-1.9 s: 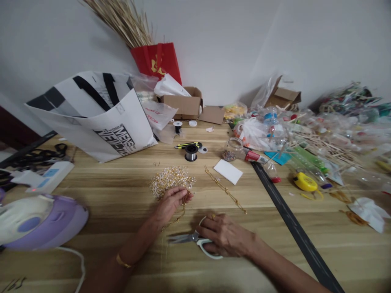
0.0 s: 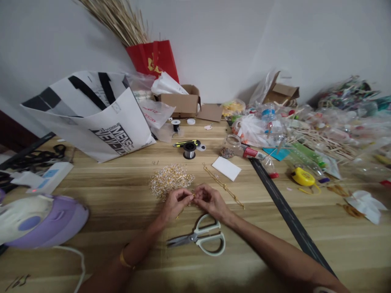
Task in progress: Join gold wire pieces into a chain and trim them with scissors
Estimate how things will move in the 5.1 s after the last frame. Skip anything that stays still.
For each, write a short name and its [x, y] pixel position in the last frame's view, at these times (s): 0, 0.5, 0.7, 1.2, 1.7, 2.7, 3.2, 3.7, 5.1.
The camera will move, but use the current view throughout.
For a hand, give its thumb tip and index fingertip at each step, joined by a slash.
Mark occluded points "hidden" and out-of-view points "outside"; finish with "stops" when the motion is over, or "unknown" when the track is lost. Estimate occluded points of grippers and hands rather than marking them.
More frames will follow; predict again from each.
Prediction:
right hand: [194, 201]/[195, 195] [192, 202]/[195, 197] [194, 200]/[195, 197] [195, 195]/[196, 198] [197, 193]/[199, 199] [196, 194]/[196, 197] [197, 193]/[197, 196] [195, 196]/[196, 199] [203, 184]/[203, 189]

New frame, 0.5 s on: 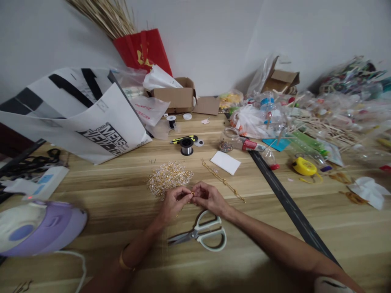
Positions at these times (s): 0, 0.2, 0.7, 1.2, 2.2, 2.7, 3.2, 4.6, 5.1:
left hand: [194, 196]/[193, 198] [193, 195]/[192, 197] [190, 195]/[190, 195] [191, 195]/[192, 191] [193, 194]/[192, 201] [194, 197]/[193, 199] [194, 196]/[191, 200] [190, 195]/[193, 195] [192, 198]/[192, 207]
right hand: [191, 200]/[193, 194] [192, 198]/[194, 194] [193, 193]/[194, 195] [195, 190]/[198, 196] [194, 191]/[195, 194] [194, 191]/[195, 193] [193, 193]/[194, 196] [201, 181]/[201, 186] [205, 177]/[204, 182]

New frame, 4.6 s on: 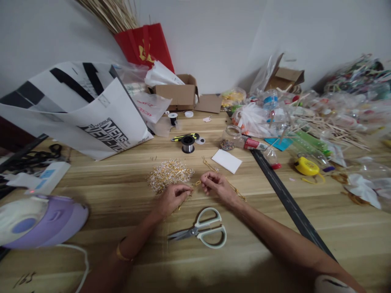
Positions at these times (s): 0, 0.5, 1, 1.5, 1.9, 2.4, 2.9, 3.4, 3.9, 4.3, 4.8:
gold beaded wire chain: [189, 193] [193, 193] [190, 194] [189, 196] [188, 197] [189, 199] stops
left hand: [190, 193]/[194, 193] [193, 196]/[193, 204] [191, 199]/[192, 200] [188, 200]/[189, 202] [187, 201]/[188, 205] [188, 204]/[188, 209] [188, 209]/[186, 214] [187, 208]/[185, 214] [187, 206]/[180, 212] stops
right hand: [202, 179]/[202, 184] [206, 175]/[205, 179] [206, 174]/[205, 179] [204, 175]/[209, 183] [205, 176]/[211, 184] [206, 178]/[211, 186] [206, 181]/[209, 186] [207, 182]/[211, 186] [211, 176]/[208, 172] [201, 211]/[196, 195] [199, 213]/[200, 191]

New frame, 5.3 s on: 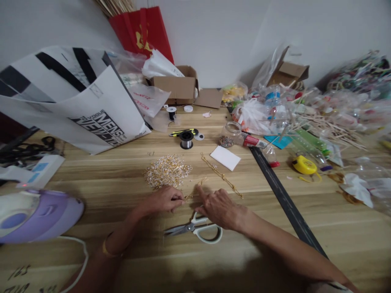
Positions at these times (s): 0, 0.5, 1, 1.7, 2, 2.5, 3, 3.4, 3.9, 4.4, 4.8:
gold beaded wire chain: [187, 197] [187, 197] [184, 194] [183, 199] [184, 197] [187, 195] [187, 194] [187, 195] [182, 200] [180, 205] [183, 200]
left hand: [183, 203]/[179, 209] [183, 203]/[178, 211] [180, 203]/[185, 198] [181, 198]/[187, 198] stops
right hand: [196, 209]/[197, 186] [198, 206]/[199, 184] [199, 202]/[201, 181] [191, 225]/[190, 214] [185, 237]/[180, 224] [168, 225]/[166, 224] [158, 221]/[158, 219] [162, 226]/[158, 226] [165, 221]/[167, 221] [174, 223]/[172, 216] [175, 226]/[173, 228]

